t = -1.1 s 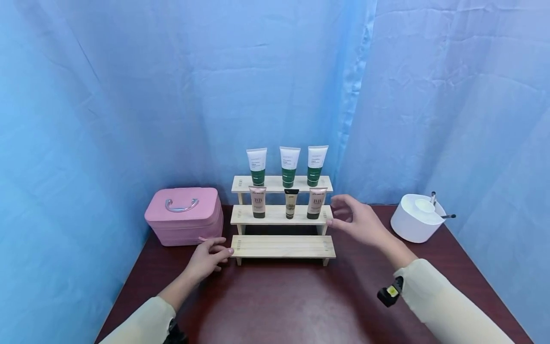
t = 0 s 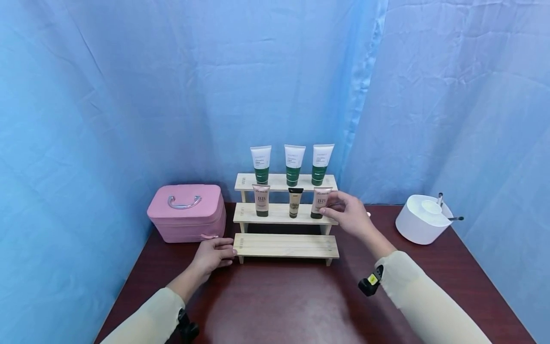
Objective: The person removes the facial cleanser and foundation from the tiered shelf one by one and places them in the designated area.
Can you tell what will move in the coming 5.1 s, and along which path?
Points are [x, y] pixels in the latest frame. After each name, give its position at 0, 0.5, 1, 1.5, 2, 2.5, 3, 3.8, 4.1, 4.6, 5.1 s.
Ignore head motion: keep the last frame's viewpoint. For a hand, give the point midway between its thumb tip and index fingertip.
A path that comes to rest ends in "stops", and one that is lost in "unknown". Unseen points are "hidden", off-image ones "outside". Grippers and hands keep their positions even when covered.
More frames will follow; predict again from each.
pink BB cream tube: [320, 203] [327, 198] [362, 216] [362, 244] [357, 248] stops
right hand: [325, 204] [332, 201] [368, 217] [369, 245] [364, 247] [364, 249] [363, 235] [315, 207] [307, 203] [302, 205] [300, 206]

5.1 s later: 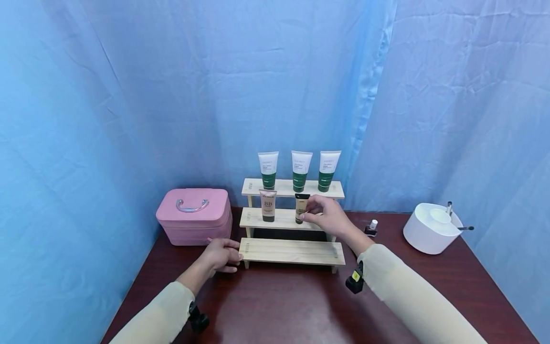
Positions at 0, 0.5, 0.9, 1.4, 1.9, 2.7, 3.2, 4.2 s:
small beige and black foundation tube: [301, 208] [308, 206] [336, 210] [372, 232] [385, 256] [383, 259] stops
right hand: [306, 212] [312, 209] [341, 212] [377, 233] [388, 255] [387, 258] [389, 259] [391, 255]

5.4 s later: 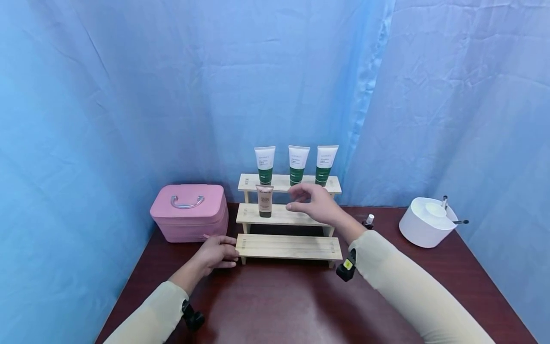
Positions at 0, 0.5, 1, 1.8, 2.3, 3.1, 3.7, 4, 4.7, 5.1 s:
pink BB cream tube: [265, 201] [265, 202] [265, 202] [276, 196] [342, 197] [400, 242] [402, 256] [403, 257] stops
right hand: [291, 199] [274, 198] [272, 202] [283, 197] [345, 197] [404, 239] [407, 253] [407, 253] [409, 252] [405, 235]

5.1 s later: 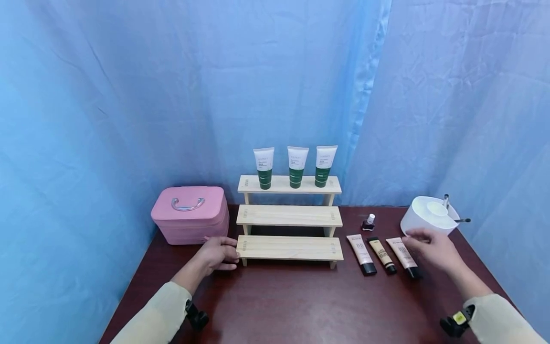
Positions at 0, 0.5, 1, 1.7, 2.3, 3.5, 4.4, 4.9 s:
white and green cleanser tube: [324, 166] [324, 166] [324, 166] [324, 167] [335, 169] [373, 299] [367, 304] [368, 304]
right hand: [406, 235] [359, 182] [335, 166] [331, 167] [340, 168] [379, 291] [372, 297] [373, 296]

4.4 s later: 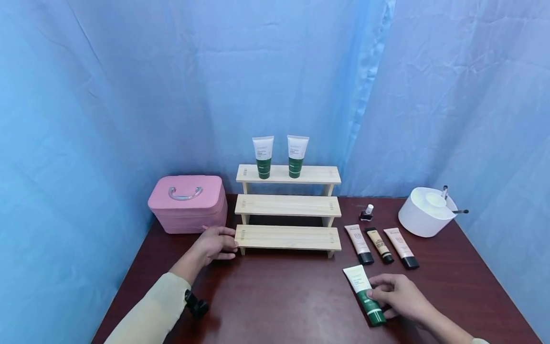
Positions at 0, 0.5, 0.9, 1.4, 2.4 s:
right hand: [369, 287] [370, 286] [370, 250] [332, 174] [303, 159]

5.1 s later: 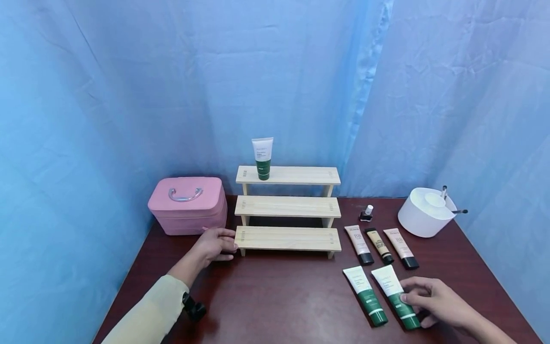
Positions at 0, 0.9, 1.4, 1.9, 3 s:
right hand: [402, 289] [403, 288] [404, 277] [363, 209] [274, 157]

